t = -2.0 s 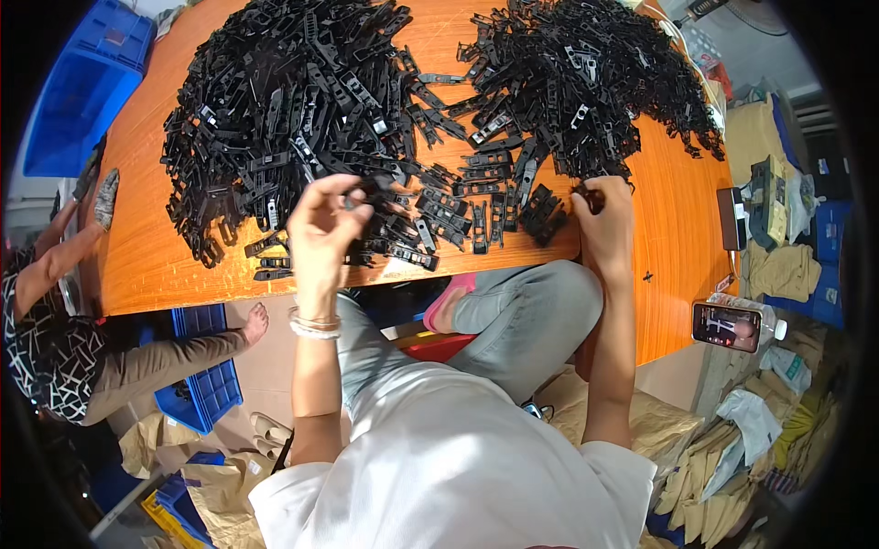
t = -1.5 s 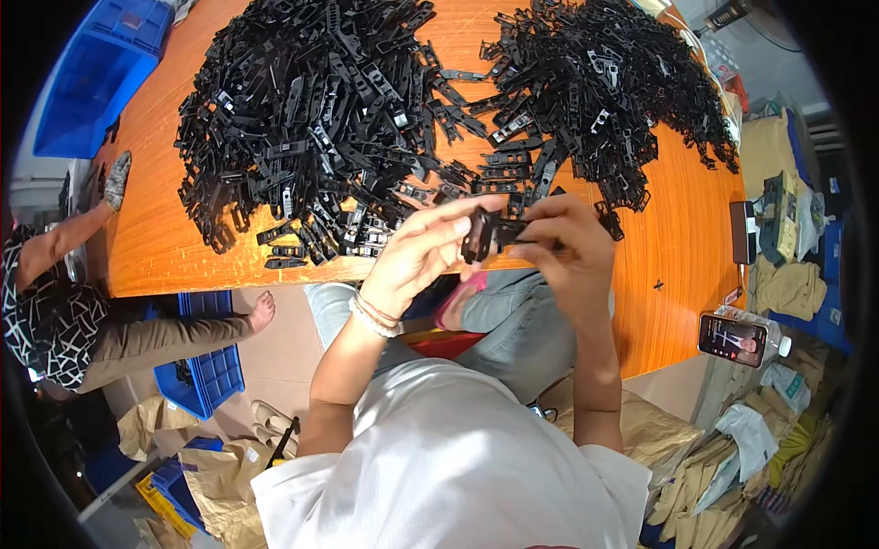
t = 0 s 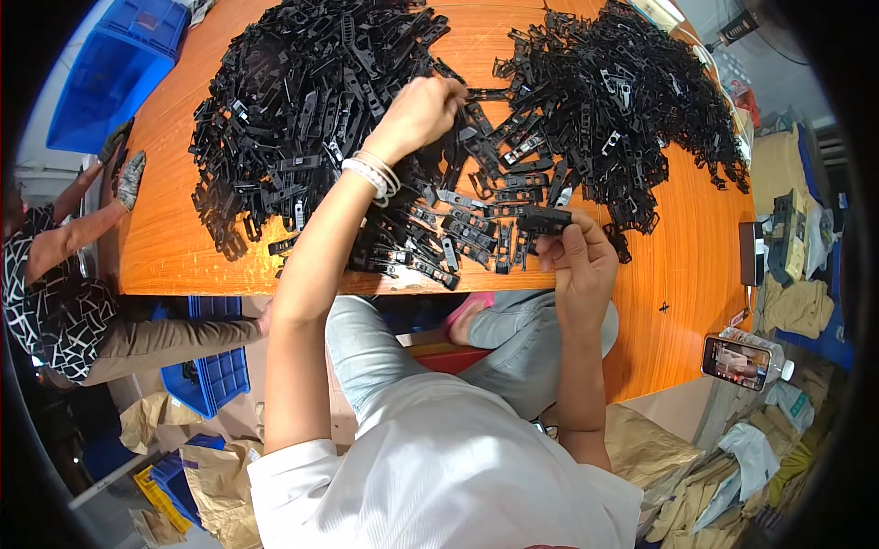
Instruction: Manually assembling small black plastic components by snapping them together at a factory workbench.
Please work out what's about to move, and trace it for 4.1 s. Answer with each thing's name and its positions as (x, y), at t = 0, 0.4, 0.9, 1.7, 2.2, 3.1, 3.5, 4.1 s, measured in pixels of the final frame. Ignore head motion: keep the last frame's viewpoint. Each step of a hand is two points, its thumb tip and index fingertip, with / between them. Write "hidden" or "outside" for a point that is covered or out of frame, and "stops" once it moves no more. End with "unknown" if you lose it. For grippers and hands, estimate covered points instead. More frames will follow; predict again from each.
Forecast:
black plastic clip assembly: (544, 220) (543, 212) (534, 207) (514, 207) (532, 208) (525, 215) (520, 225) (499, 228)
black slotted plastic strip: (488, 95) (494, 96) (539, 188) hidden hidden hidden hidden hidden
left hand: (453, 98)/(460, 93) (473, 95)/(469, 86) (500, 183)/(523, 185) (515, 202)/(519, 216) (493, 115)/(486, 120) (473, 120)/(459, 100) (507, 204)/(509, 200) (502, 250)/(496, 204)
right hand: (574, 225)/(556, 213) (570, 220)/(558, 208) (562, 215)/(559, 205) (539, 232)/(544, 223) (557, 218)/(548, 206) (547, 221)/(541, 215) (541, 227)/(538, 217) (522, 242)/(528, 231)

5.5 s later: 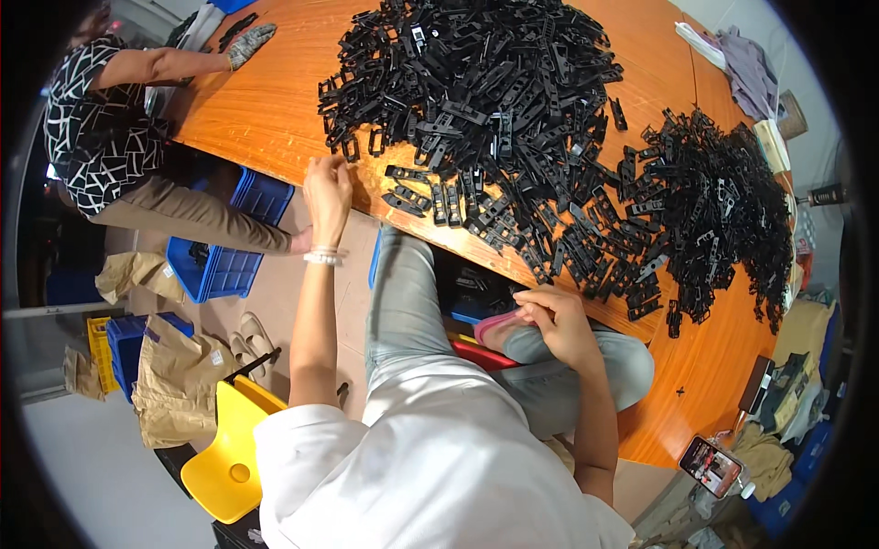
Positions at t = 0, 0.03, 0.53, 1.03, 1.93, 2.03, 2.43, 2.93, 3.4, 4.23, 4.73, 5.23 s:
black plastic clip assembly: hidden hidden hidden (352, 125) (509, 229) (511, 233) (515, 236) (523, 238) (537, 234) (574, 247) (612, 243) (648, 241)
black slotted plastic strip: (618, 114) (618, 114) (618, 114) (618, 114) (618, 114) (618, 114) (618, 114) (618, 114) (618, 114) (618, 114) (618, 114) (637, 126)
left hand: (352, 162)/(346, 160) (345, 154)/(338, 152) (359, 143)/(353, 143) (359, 132)/(346, 116) (504, 240)/(507, 211) (502, 244)/(505, 216) (507, 250)/(509, 221) (521, 253)/(523, 226) (532, 244)/(532, 216) (560, 245)/(570, 227) (619, 138)/(616, 135) (628, 129)/(617, 126)
right hand: (531, 305)/(519, 296) (530, 307)/(518, 297) (533, 306)/(528, 293) (672, 258)/(668, 253) (669, 213)/(676, 210) (668, 219)/(675, 216) (670, 214)/(677, 200) (673, 218)/(677, 217) (602, 221)/(605, 218) (585, 269)/(586, 252) (619, 263)/(618, 255) (650, 265)/(651, 254)

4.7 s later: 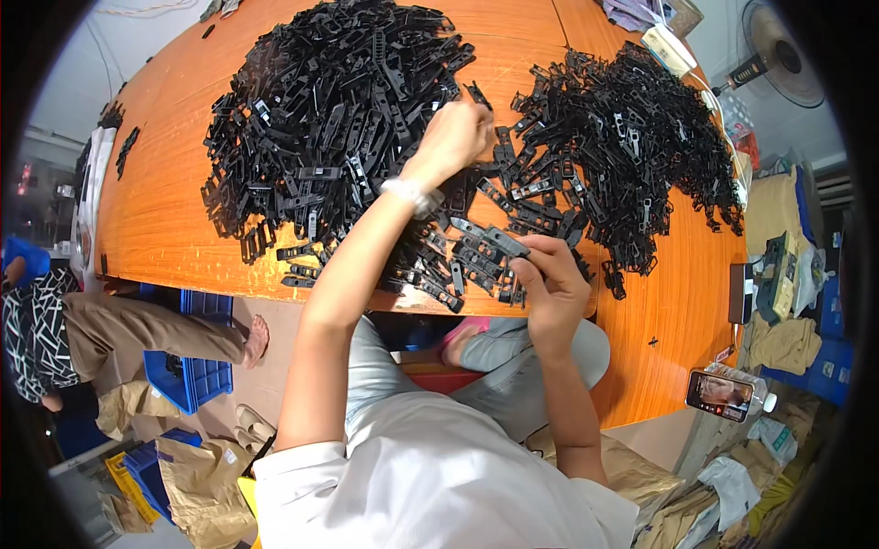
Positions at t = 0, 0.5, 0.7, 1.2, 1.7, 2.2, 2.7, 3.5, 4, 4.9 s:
black plastic clip assembly: (503, 244) (543, 225) (539, 225) (525, 236) (507, 232) (529, 224) (521, 229) (493, 252) (480, 269) hidden
black slotted plastic strip: (478, 96) (501, 101) (541, 188) (536, 191) hidden hidden hidden hidden hidden hidden
left hand: (487, 123)/(484, 120) (492, 110)/(481, 111) (522, 192)/(524, 198) (513, 195)/(516, 219) (522, 244)/(519, 249) (486, 108)/(480, 106) (473, 85)/(466, 71) (481, 265)/(486, 230) (476, 293)/(491, 259) (279, 227)/(269, 229)
right hand: (517, 263)/(514, 254) (554, 249)/(553, 235) (565, 240)/(564, 230) (544, 242)/(541, 237) (529, 245)/(533, 239) (553, 238)/(547, 235) (542, 242)/(539, 235) (516, 253)/(531, 231) (499, 276)/(497, 247) (457, 316)/(445, 311)

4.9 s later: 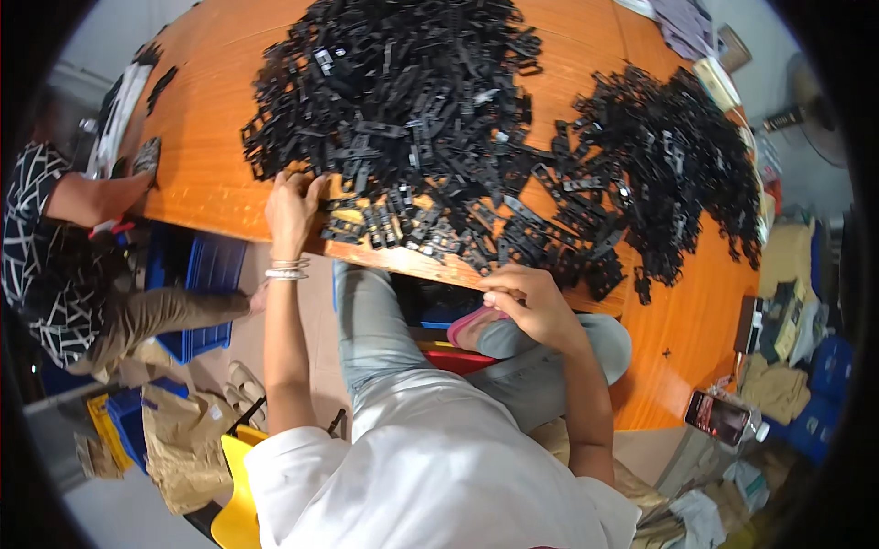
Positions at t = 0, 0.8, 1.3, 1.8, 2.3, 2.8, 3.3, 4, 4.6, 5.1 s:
black plastic clip assembly: hidden (326, 187) (461, 208) (510, 237) (524, 243) (590, 223) (600, 217) (575, 221) (593, 217) (588, 217)
black slotted plastic strip: hidden hidden hidden hidden hidden (531, 102) (564, 113) (564, 116) (580, 147) (593, 175)
left hand: (319, 178)/(307, 179) (329, 195)/(317, 174) (460, 222)/(462, 184) (514, 259)/(517, 206) (518, 246)/(531, 220) (524, 130)/(523, 123) (545, 126)/(533, 128) (589, 239)/(588, 233) (582, 132)/(570, 139) (571, 165)/(571, 168)
right hand: (495, 293)/(483, 287) (594, 107)/(586, 101) (572, 141)/(569, 135) (533, 232)/(532, 223) (536, 261)/(540, 239) (601, 243)/(596, 232) (610, 237)/(607, 226) (600, 234)/(595, 228) (618, 235)/(608, 228) (604, 234)/(603, 223)

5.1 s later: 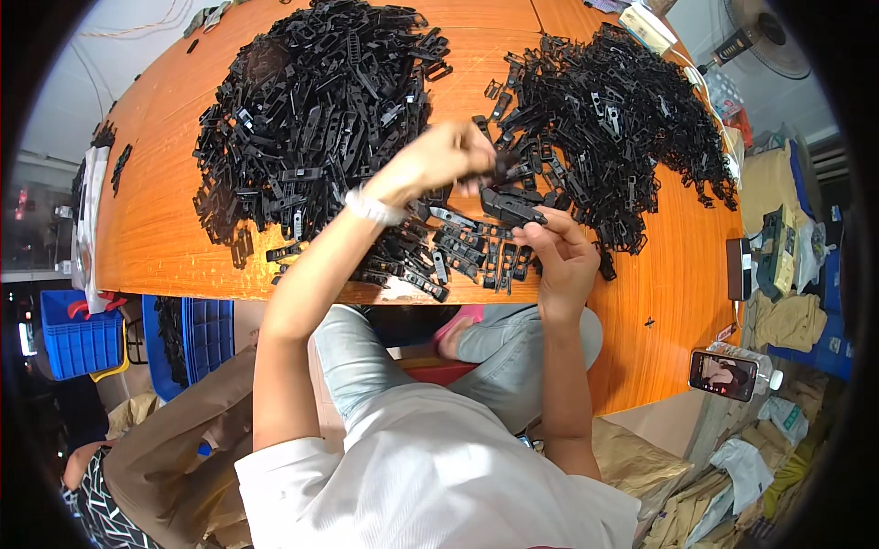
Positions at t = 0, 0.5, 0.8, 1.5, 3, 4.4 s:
black plastic clip assembly: (512, 209) (488, 227) (487, 242) hidden hidden hidden
black plastic clip assembly: hidden hidden hidden hidden (432, 236) (524, 210)
left hand: (488, 159)/(492, 162) (483, 246)/(485, 212) (480, 257)/(484, 227) (248, 262)/(245, 261) (437, 254)/(433, 217) (472, 179)/(468, 175)
right hand: (534, 222)/(531, 210) (507, 238)/(520, 213) (502, 250)/(505, 218) (438, 317)/(422, 307) (561, 188)/(564, 187) (545, 221)/(541, 212)

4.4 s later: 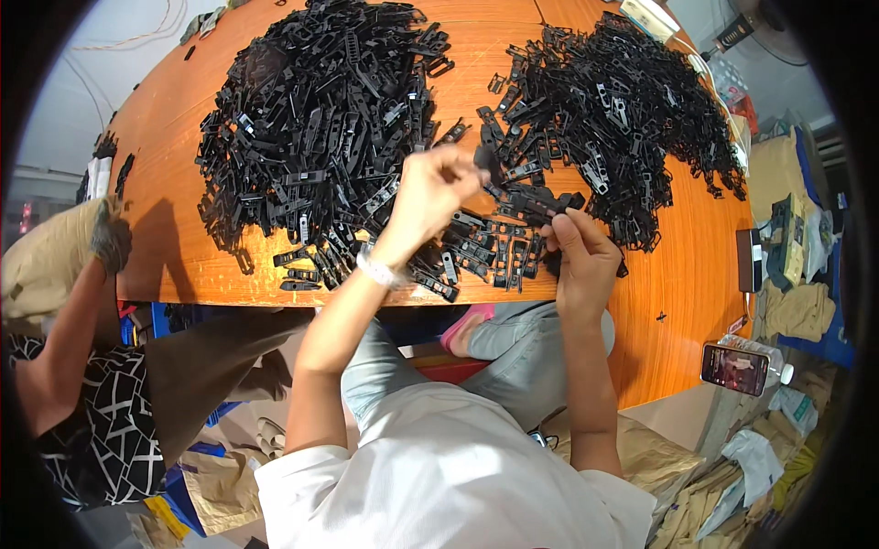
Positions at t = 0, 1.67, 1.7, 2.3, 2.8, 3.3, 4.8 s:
black plastic clip assembly: (536, 207) (515, 210) (514, 205) (463, 228) (467, 217) (465, 231) (408, 308)
left hand: (482, 177)/(478, 172) (490, 192)/(497, 213) (485, 175)/(493, 201) (420, 61)/(424, 58) (460, 84)/(467, 68) (450, 194)/(470, 177) (387, 297)/(388, 276)
right hand: (557, 218)/(553, 209) (527, 222)/(521, 207) (533, 216)/(524, 203) (485, 232)/(480, 219) (491, 221)/(487, 206) (494, 227)/(485, 205) (435, 295)/(419, 285)

